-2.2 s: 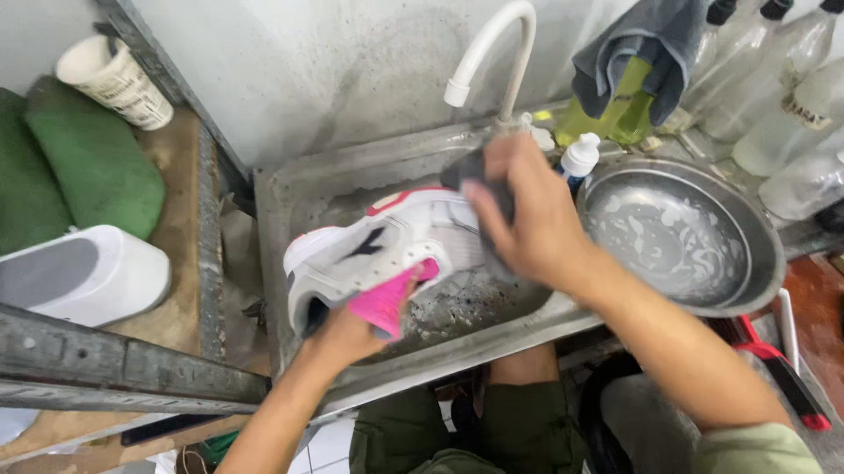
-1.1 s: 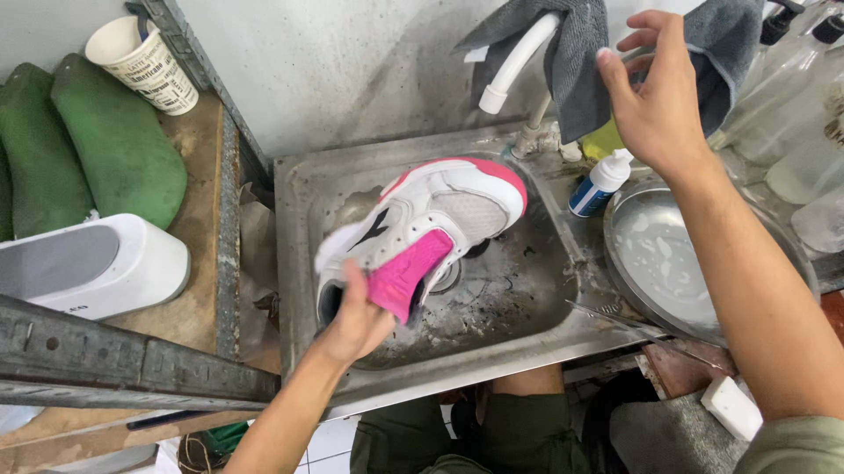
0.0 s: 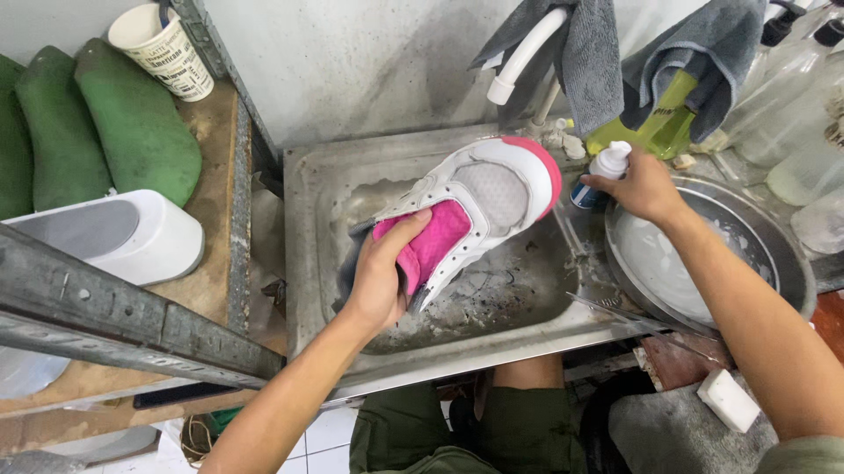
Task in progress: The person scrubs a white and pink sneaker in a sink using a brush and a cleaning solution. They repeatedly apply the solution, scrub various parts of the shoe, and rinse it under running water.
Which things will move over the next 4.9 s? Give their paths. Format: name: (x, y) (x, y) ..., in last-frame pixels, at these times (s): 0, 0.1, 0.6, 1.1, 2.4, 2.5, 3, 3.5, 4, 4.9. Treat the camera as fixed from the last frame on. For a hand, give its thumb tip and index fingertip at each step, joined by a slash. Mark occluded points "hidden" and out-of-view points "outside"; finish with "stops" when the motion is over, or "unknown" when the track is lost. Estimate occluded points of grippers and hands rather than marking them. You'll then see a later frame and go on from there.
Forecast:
white and pink sneaker: (455, 221) (452, 218) (421, 216) (415, 215) (430, 223) (437, 225) (485, 251) (493, 283) (477, 281) (474, 275)
white and blue foam pump bottle: (600, 175) (601, 166) (542, 228) (508, 208) (588, 173) stops
white sponge block: (728, 399) (728, 399) (728, 399) (728, 399) (728, 399) (728, 399) (728, 399) (627, 340) (529, 303) (525, 310)
left hand: (434, 217)/(441, 210) (433, 219)/(440, 210) (461, 225)/(455, 192) (456, 226)/(447, 188) (451, 224)/(448, 206) (453, 228)/(453, 207) (491, 255)/(494, 233) (493, 309)/(489, 306) (489, 305)/(478, 302) (489, 309)/(474, 307)
right hand: (585, 185)/(614, 166) (590, 170)/(620, 149) (520, 243)/(525, 180) (501, 229)/(481, 183) (576, 179)/(601, 146) (584, 179)/(619, 134) (733, 439)/(745, 387) (629, 377)/(620, 320) (530, 325)/(524, 284) (517, 332)/(527, 297)

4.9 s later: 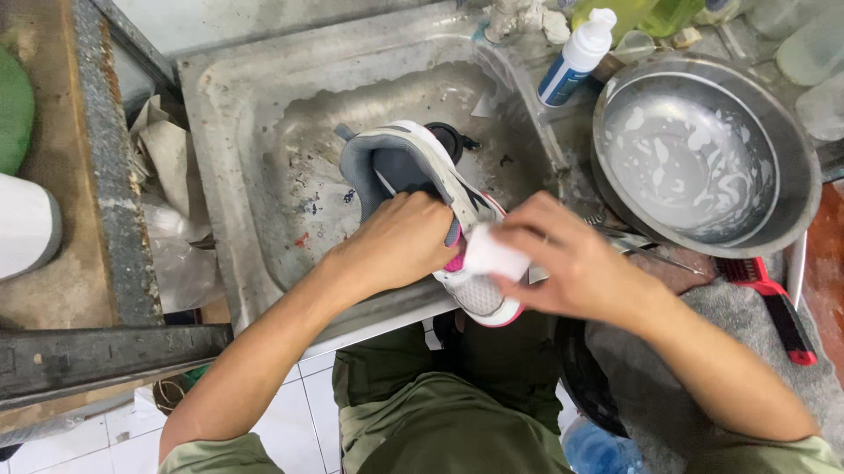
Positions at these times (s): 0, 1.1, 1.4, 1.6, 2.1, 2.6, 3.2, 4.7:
white and pink sneaker: (435, 211) (416, 224) (415, 223) (415, 227) (413, 218) (411, 221) (422, 221) (428, 221)
white sponge block: (496, 253) (502, 245) (491, 267) (498, 252) (480, 277) (462, 302) (494, 245) (509, 266)
right hand: (488, 279)/(498, 239) (486, 295)/(501, 258) (482, 299)/(492, 274) (488, 284)/(498, 264) (485, 295)/(493, 273) (471, 313)/(476, 296) (494, 267)/(500, 243) (493, 299)/(496, 274)

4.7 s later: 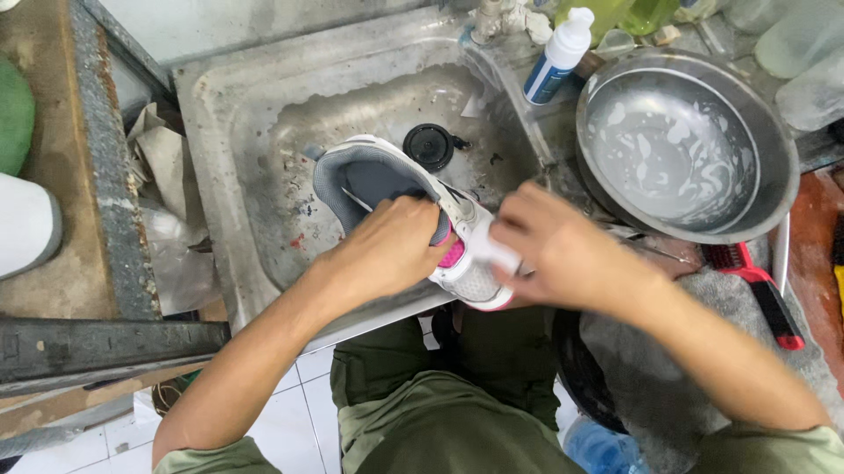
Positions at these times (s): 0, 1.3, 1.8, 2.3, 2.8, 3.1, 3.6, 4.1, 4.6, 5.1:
white and pink sneaker: (417, 213) (491, 197) (433, 155) (344, 107) (363, 131) (380, 135) (341, 128) (320, 119) (383, 133) (545, 191)
gray microfiber cloth: hidden outside outside outside (454, 156) (477, 197) (459, 184) outside outside outside
white sponge block: (492, 249) (744, 304) stops
left hand: (447, 249)/(431, 244) (502, 204)/(502, 217) (429, 161)/(439, 140) (392, 143)/(389, 98) (402, 170)/(416, 152) (387, 170)/(390, 167) (338, 187)/(298, 131) (267, 171)/(265, 118) (336, 161)/(345, 111) (524, 220)/(530, 169)
right hand: (481, 286)/(484, 262) (722, 347)/(755, 292) outside outside (481, 148)/(463, 136) (484, 137)/(483, 136) (454, 123)/(455, 106) outside outside outside

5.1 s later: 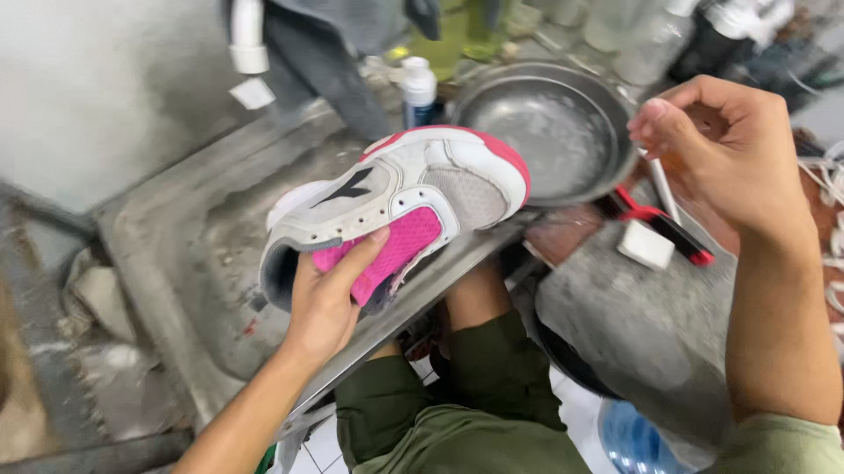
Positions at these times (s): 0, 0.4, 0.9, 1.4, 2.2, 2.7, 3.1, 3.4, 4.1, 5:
white and pink sneaker: (396, 213) (478, 225) (457, 212) (406, 204) (438, 220) (593, 273) (572, 297) (529, 257) (445, 224) (434, 208)
white and blue foam pump bottle: hidden hidden hidden hidden hidden outside outside (813, 294) (542, 268) (501, 252)
left hand: (384, 242)/(380, 200) (470, 255)/(473, 219) (429, 249)/(431, 214) (391, 234)/(389, 203) (432, 255)/(442, 237) (585, 318)/(610, 311) (576, 340)/(581, 289) (545, 311)/(563, 275) (471, 271)/(478, 261) (466, 251)/(468, 254)
right hand: (648, 112)/(644, 134) (711, 181)/(709, 169) (646, 281)/(642, 227) (644, 283)/(648, 236) (679, 288)/(699, 249) outside outside (750, 305)/(835, 210) (524, 284)/(507, 238) (502, 282)/(468, 233)

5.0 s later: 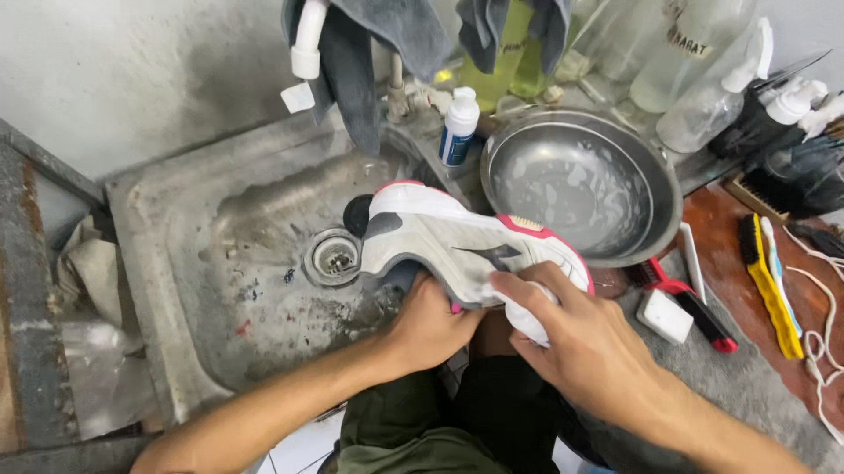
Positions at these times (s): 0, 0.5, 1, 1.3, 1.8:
white and blue foam pump bottle: (527, 311) (536, 318) (553, 319) (561, 315) (567, 314)
left hand: (490, 302)/(491, 305) (496, 309)/(507, 299) stops
right hand: (522, 342)/(497, 285) (527, 350)/(506, 293) (537, 346)/(521, 291) (549, 342)/(538, 286) (554, 343)/(538, 289)

